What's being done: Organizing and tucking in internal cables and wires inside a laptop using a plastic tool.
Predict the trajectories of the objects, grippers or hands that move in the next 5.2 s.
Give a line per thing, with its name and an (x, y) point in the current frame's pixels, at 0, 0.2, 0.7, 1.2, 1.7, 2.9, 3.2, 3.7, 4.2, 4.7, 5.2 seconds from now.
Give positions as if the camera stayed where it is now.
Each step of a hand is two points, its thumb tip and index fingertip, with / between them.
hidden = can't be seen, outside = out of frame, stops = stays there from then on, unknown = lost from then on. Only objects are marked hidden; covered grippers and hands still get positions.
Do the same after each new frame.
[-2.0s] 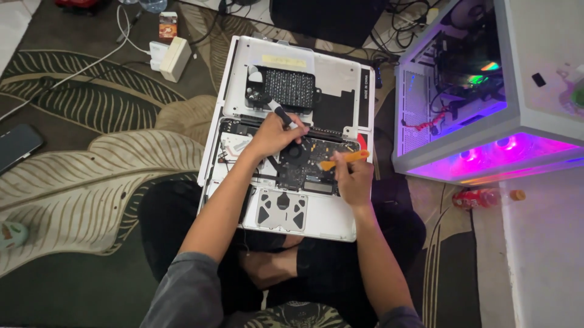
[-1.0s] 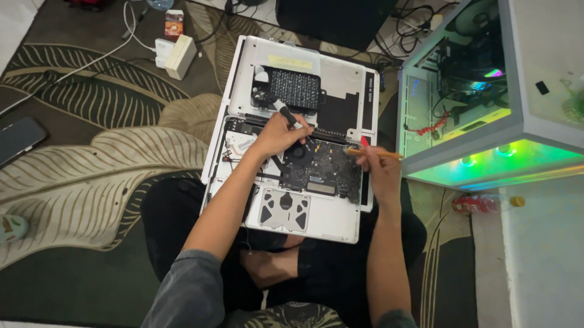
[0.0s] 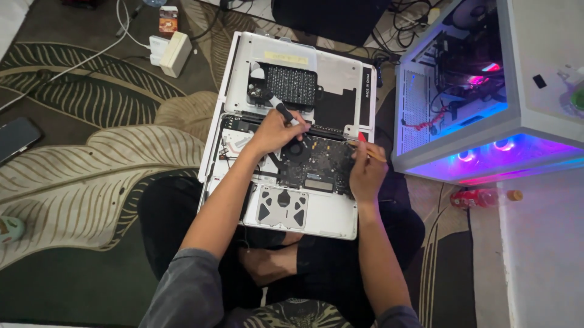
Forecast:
orange-handled brush: (367, 151) (369, 153) (363, 152) (361, 154) (360, 155) (354, 156) (353, 158) (358, 155) (369, 151) (372, 151) (359, 138)
right hand: (363, 143)/(355, 148) (364, 143)/(357, 149) (357, 145)/(349, 151) (354, 148)/(347, 155) (352, 151)/(348, 153) (345, 151)/(343, 151) (344, 154)/(342, 152) (355, 152)/(345, 159) (360, 143)/(351, 145) (363, 141)/(355, 146) (349, 131)/(341, 138)

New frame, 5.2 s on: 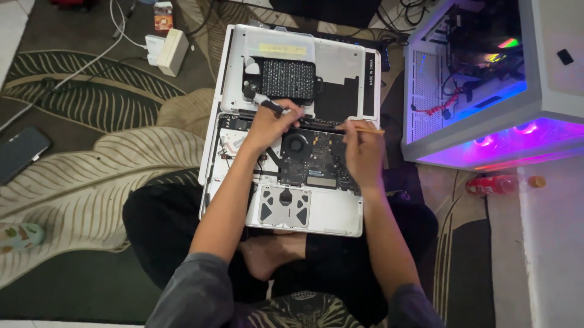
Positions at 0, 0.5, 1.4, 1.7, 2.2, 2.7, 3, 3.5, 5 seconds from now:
orange-handled brush: (360, 129) (352, 136) (346, 139) (340, 143) (342, 143) (344, 143) (340, 144) (340, 145) (356, 155)
right hand: (348, 122)/(340, 130) (341, 129)/(337, 144) (335, 134)/(324, 139) (326, 140)/(321, 143) (332, 139)/(327, 150) (331, 141)/(325, 152) (328, 144)/(325, 161) (330, 143)/(326, 157) (341, 150)/(335, 153)

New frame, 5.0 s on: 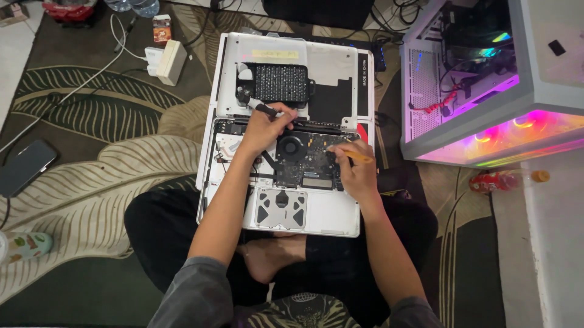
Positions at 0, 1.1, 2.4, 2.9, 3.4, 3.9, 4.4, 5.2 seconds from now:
orange-handled brush: (350, 154) (366, 150) (378, 162) (368, 170) (380, 157) (365, 168) (375, 156) (341, 166)
right hand: (336, 149)/(330, 153) (355, 143)/(349, 156) (367, 162)/(360, 174) (351, 173)/(358, 195) (366, 152)/(366, 177) (356, 172)/(351, 186) (362, 157)/(352, 160) (327, 166)/(325, 169)

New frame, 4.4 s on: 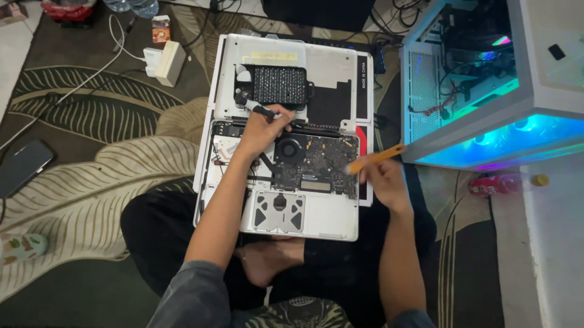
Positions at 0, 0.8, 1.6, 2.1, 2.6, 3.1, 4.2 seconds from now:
orange-handled brush: (374, 159) (340, 168) (337, 160) (331, 163) (334, 161) (335, 165) (347, 164)
right hand: (362, 160)/(352, 162) (326, 169)/(324, 171) (324, 157)/(320, 165) (320, 160)/(316, 170) (323, 160)/(319, 171) (320, 164)/(320, 173) (334, 163)/(338, 174)

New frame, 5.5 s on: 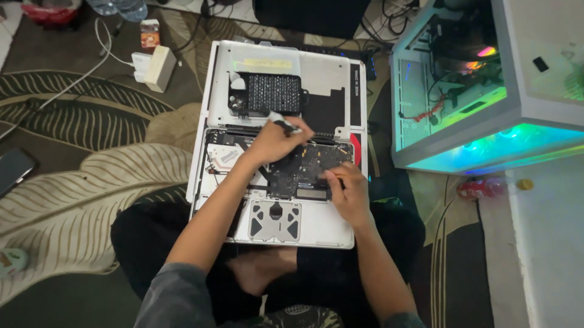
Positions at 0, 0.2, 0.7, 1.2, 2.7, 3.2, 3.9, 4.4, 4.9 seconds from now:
orange-handled brush: (336, 173) (335, 174) (329, 171) (332, 169) (334, 171) (340, 167) (337, 170) (333, 174) (322, 187)
black and silver screwdriver: (285, 125) (299, 122) stops
right hand: (327, 170)/(325, 181) (325, 172)/(324, 185) (318, 171)/(315, 182) (321, 171)/(318, 179) (319, 174)/(324, 184) (327, 165)/(328, 174) (322, 168)/(323, 175) (318, 172)/(316, 179) (307, 185)/(309, 191)

